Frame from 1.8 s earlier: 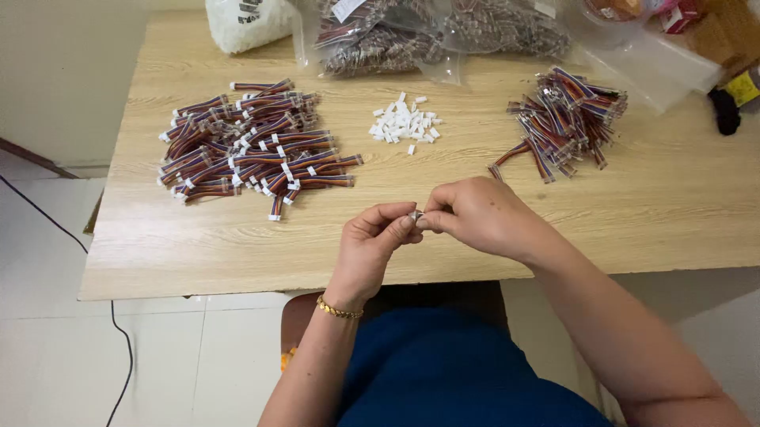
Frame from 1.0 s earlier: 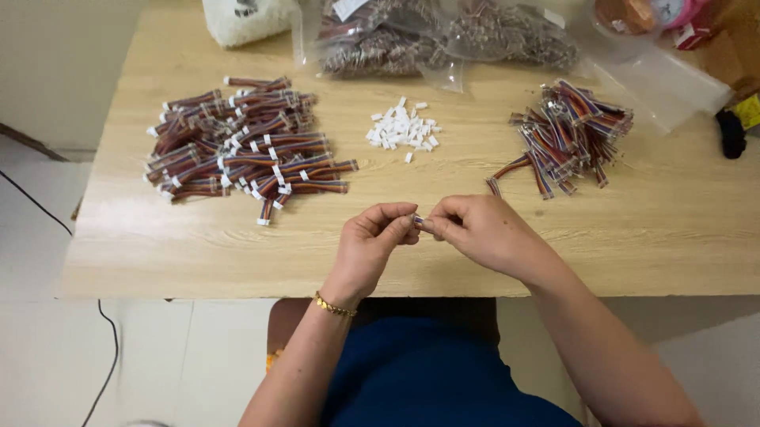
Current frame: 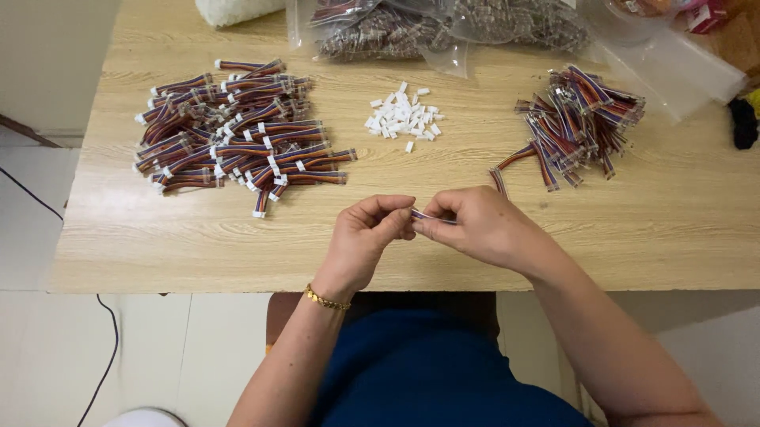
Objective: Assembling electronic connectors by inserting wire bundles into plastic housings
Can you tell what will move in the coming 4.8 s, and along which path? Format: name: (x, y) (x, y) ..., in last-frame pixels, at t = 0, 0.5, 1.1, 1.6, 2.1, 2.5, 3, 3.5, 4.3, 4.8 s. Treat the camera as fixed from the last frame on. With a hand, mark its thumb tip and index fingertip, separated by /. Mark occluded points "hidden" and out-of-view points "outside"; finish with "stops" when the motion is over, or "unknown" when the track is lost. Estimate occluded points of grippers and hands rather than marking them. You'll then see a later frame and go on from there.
multicolored ribbon wire bundle: (435, 218) (438, 221) (431, 218) (426, 217) (423, 219) (426, 221) (427, 218) (432, 221) (426, 219) (419, 219)

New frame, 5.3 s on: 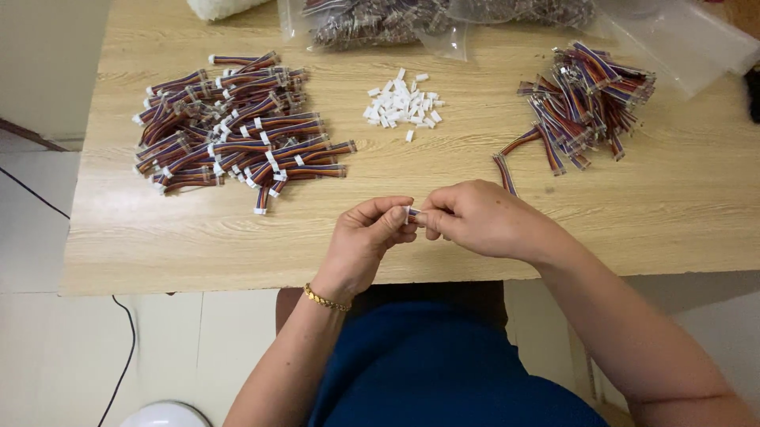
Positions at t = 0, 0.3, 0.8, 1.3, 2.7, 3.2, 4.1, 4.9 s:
multicolored ribbon wire bundle: (419, 212) (417, 211) (423, 198) (274, 136) hidden hidden hidden hidden
multicolored ribbon wire bundle: (506, 177) (506, 177) (506, 177) (533, 164) (496, 188) (509, 191) (450, 217) (453, 206)
white plastic connector housing: (407, 213) (405, 212) (392, 199) hidden hidden hidden hidden hidden
left hand: (402, 210)/(409, 203) (400, 208)/(408, 202) (383, 194)/(391, 190) (264, 141)/(265, 138) (449, 215)/(458, 215) (445, 223)/(455, 229) (434, 228)/(431, 230) (433, 221)/(433, 226)
right hand: (425, 216)/(428, 234) (426, 217)/(434, 233) (452, 192)/(445, 193) (513, 198)/(537, 194) (455, 210)/(458, 178) (477, 179)/(477, 176) (447, 224)/(462, 224) (449, 224)/(451, 231)

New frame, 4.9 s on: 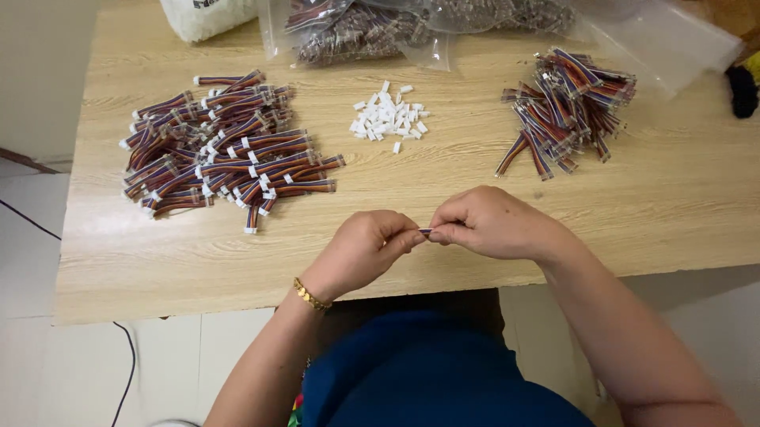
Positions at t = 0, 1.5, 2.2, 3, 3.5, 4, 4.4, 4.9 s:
multicolored ribbon wire bundle: (426, 232) (431, 193) (419, 227) stops
white plastic connector housing: (397, 147) hidden (400, 219) stops
left hand: (420, 234)/(421, 239) (399, 188)/(398, 179) (392, 219)/(400, 201) (389, 226)/(397, 206) stops
right hand: (436, 236)/(439, 243) (433, 198)/(432, 207) (426, 231)/(427, 245) (423, 238)/(429, 255) (423, 238)/(430, 252) stops

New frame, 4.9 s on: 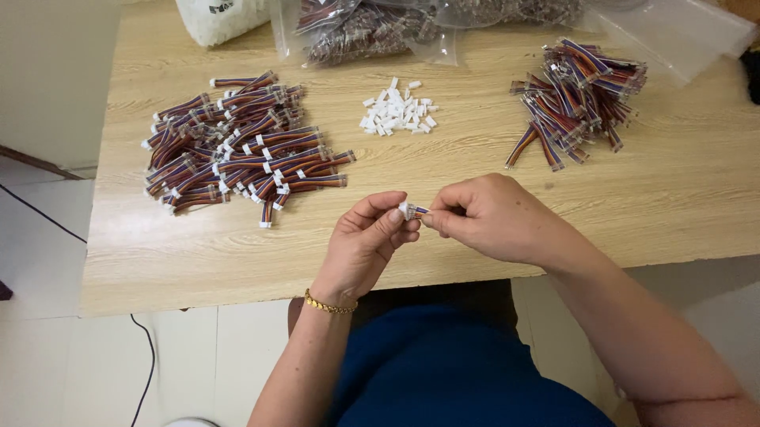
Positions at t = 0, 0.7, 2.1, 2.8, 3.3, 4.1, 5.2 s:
left hand: (397, 215)/(403, 196) (399, 211)/(405, 194) (401, 209)/(405, 190) (400, 206)/(405, 189) (402, 209)/(406, 191) (408, 209)/(410, 191) (414, 210)/(415, 197)

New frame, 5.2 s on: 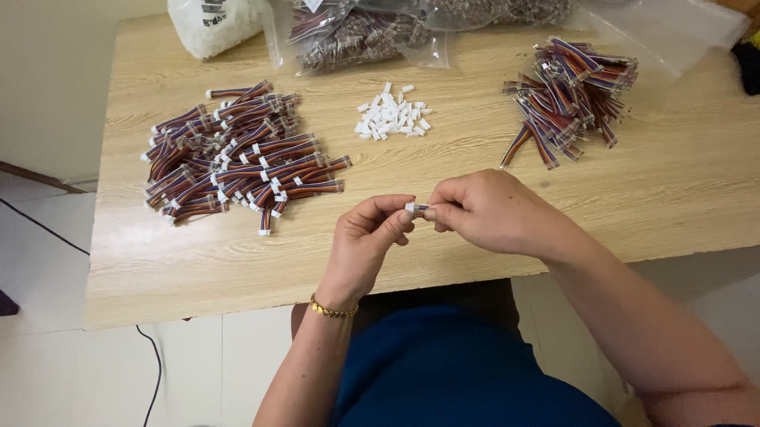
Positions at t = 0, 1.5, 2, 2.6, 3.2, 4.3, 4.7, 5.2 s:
left hand: (408, 214)/(409, 200) (414, 216)/(415, 202) (417, 216)/(417, 201) (423, 218)/(420, 206) (414, 214)/(415, 195) stops

